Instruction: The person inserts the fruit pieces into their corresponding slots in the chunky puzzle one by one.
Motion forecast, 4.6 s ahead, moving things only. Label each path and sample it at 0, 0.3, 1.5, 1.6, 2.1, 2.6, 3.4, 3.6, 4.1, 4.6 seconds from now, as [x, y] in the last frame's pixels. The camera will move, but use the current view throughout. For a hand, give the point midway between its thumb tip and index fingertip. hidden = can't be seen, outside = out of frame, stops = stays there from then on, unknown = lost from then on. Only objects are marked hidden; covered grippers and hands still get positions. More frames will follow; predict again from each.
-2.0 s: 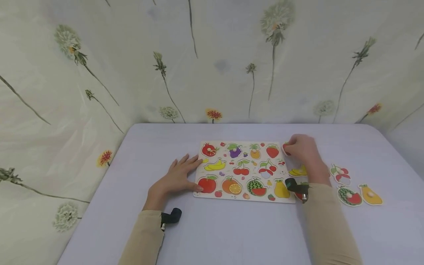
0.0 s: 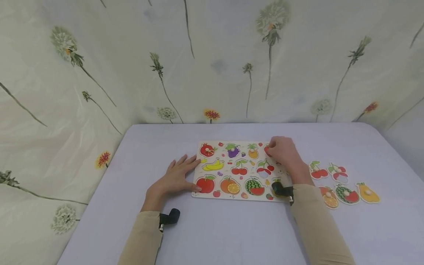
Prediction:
banana puzzle piece: [297, 171] [297, 171] [297, 171] [297, 171] [297, 171] [293, 171] [293, 171] [292, 170] [278, 162] [263, 161]
right hand: [274, 150] [274, 148] [288, 153] [291, 154] [299, 164] [299, 169] [300, 169] [299, 168] [287, 162] [273, 161]

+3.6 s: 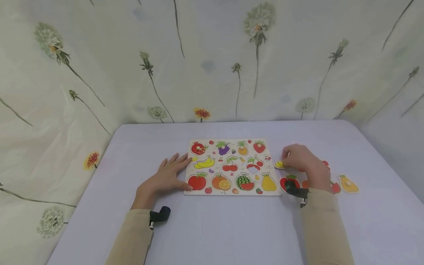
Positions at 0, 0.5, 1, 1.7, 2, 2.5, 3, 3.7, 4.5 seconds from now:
banana puzzle piece: [280, 165] [267, 158] [252, 158] [237, 159] [232, 161] [228, 165] [225, 166] [220, 166] [204, 165]
right hand: [286, 163] [275, 157] [262, 157] [247, 158] [242, 160] [236, 162] [233, 163] [227, 164] [216, 164]

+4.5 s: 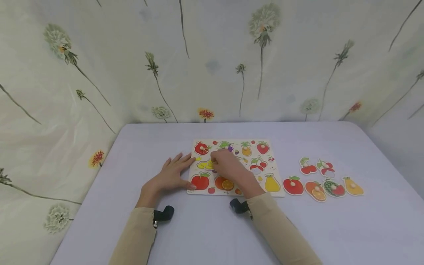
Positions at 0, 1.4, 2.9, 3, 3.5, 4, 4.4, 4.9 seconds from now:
right hand: [219, 164] [211, 162] [249, 153] [253, 153] [280, 154] [298, 161] [303, 163] [305, 165]

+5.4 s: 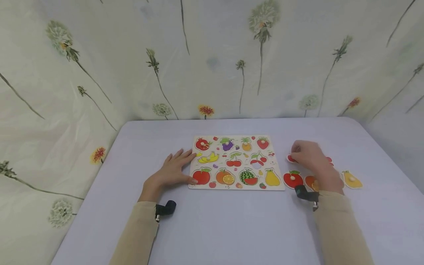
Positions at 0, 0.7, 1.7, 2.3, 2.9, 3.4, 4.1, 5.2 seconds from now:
red cherries puzzle piece: [292, 158] [274, 158] [250, 161] [241, 161] [236, 162] stops
right hand: [295, 156] [278, 155] [256, 158] [246, 157] [241, 157] [238, 157] [236, 158] [264, 148]

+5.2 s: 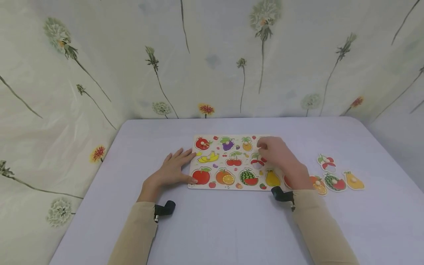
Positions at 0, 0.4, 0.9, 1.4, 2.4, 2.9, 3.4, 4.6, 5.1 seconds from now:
red and white fruit puzzle piece: [327, 163] [327, 163] [327, 163] hidden hidden hidden hidden [295, 153] [279, 154]
right hand: [264, 148] [276, 148] [295, 148] [310, 149] unknown

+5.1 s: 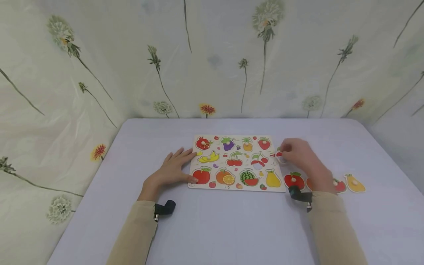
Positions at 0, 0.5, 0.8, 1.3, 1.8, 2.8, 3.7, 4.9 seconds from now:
red and white fruit puzzle piece: [280, 155] [264, 159] [258, 161] [255, 161] [256, 161] [259, 160] stops
right hand: [284, 154] [272, 156] [266, 157] [262, 158] [262, 157] [283, 162] [295, 180] [292, 174]

